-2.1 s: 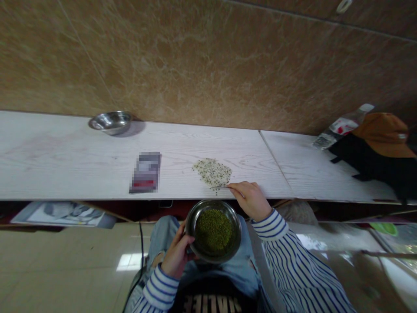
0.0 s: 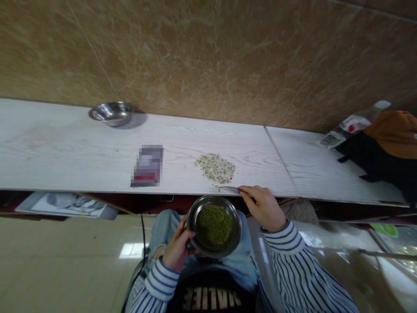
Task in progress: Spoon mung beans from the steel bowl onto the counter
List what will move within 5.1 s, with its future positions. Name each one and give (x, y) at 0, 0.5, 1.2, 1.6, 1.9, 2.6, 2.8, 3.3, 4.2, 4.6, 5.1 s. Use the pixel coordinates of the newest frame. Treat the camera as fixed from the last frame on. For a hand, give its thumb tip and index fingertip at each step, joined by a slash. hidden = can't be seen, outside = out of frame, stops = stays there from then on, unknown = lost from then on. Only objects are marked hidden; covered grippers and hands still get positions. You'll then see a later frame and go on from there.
small metal knife: (235, 190) (237, 187) (234, 190) (235, 187) (231, 189) (232, 185) (234, 187) (228, 188) (226, 183) (222, 192) (223, 191)
right hand: (242, 192)/(236, 189) (243, 191)/(237, 187) (240, 193)/(234, 190) (240, 191)/(235, 187) (237, 192)/(232, 188) (237, 189)/(232, 185) (239, 191)/(234, 187) (234, 191)/(228, 188) (232, 187)/(227, 183) (229, 194)/(222, 192) (229, 194)/(224, 190)

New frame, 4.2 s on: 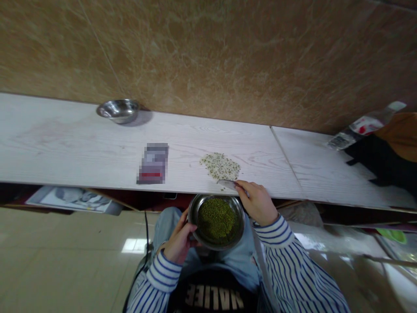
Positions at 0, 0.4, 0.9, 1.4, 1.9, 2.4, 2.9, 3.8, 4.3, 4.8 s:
small metal knife: (232, 183) (228, 191) (229, 191) (226, 171) (231, 166) (231, 176) (232, 184) (240, 188) stops
right hand: (238, 187)/(233, 183) (234, 195)/(227, 192) (235, 194)/(229, 190) (231, 172)/(225, 170) (237, 169)/(232, 166) (238, 179)/(231, 176) (239, 186)/(232, 183) (248, 193)/(241, 190) stops

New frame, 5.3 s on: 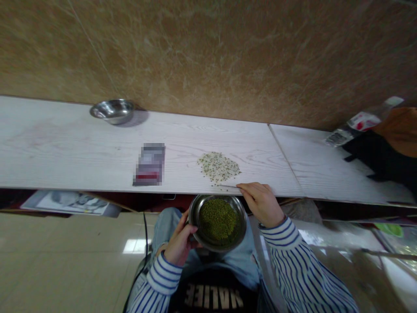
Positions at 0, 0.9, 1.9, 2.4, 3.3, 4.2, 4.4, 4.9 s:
steel bowl of mung beans: (218, 222) (215, 220) (214, 221) (215, 219) (211, 218) (207, 218) stops
small metal knife: (234, 187) (225, 185) (225, 183) (229, 170) (218, 176) (216, 176) (208, 182) (213, 176)
left hand: (196, 228)/(193, 208) (194, 227)/(191, 208) (193, 226)/(189, 206) (195, 224)/(191, 205) (190, 224)/(186, 205) (186, 224)/(182, 204) stops
right hand: (242, 190)/(236, 187) (232, 190)/(226, 186) (232, 188)/(226, 184) (235, 174)/(230, 170) (225, 179)/(218, 176) (222, 182)/(217, 178) (214, 186)/(209, 182) (219, 180)/(214, 175)

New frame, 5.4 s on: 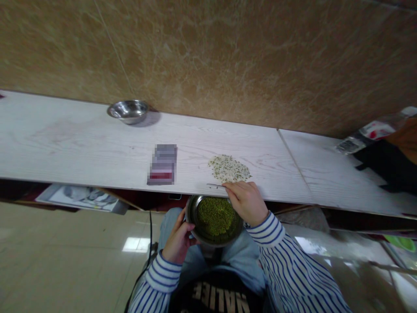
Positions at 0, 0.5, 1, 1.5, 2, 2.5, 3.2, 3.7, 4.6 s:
small metal knife: (221, 185) (226, 187) (220, 193) (217, 190) (227, 178) (219, 188) (236, 171) (221, 155) (218, 176)
right hand: (227, 189)/(222, 186) (234, 192)/(228, 188) (228, 197)/(222, 193) (224, 195)/(218, 191) (233, 184)/(228, 179) (224, 192)/(219, 187) (241, 174)/(237, 170) (228, 156)/(225, 156) (228, 174)/(221, 175)

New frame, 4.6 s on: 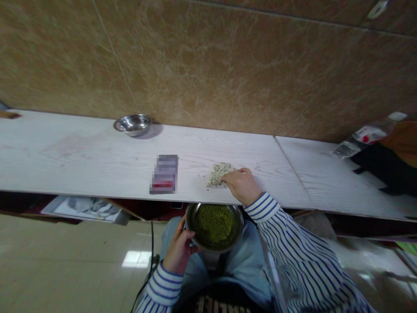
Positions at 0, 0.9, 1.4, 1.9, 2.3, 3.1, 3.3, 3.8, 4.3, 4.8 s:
small metal knife: (218, 183) (222, 184) (230, 189) (245, 199) (244, 202) (235, 201) (232, 203) (227, 201) (223, 198) (222, 195)
right hand: (227, 181)/(220, 182) (228, 188)/(223, 185) (238, 195)/(232, 191) (254, 204)/(248, 200) (252, 208)/(246, 203) (244, 207)/(238, 201) (240, 210)/(234, 205) (236, 207)/(230, 202) (231, 204)/(226, 199) (229, 200)/(224, 194)

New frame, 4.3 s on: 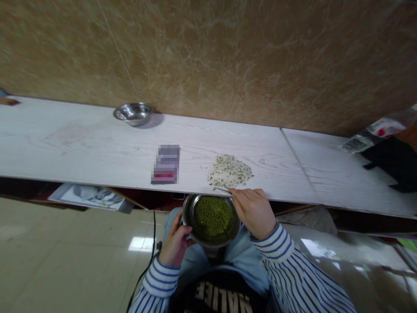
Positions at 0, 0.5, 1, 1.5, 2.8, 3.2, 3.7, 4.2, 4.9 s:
small metal knife: (226, 190) (225, 187) (227, 189) (224, 187) (227, 189) (232, 186) (235, 190) (238, 193) (226, 189)
right hand: (234, 197)/(229, 191) (232, 192)/(227, 186) (235, 195)/(229, 190) (234, 193)/(227, 188) (236, 195)/(229, 189) (240, 192)/(235, 187) (243, 197)/(237, 191) (247, 200)/(240, 194) (234, 195)/(228, 189)

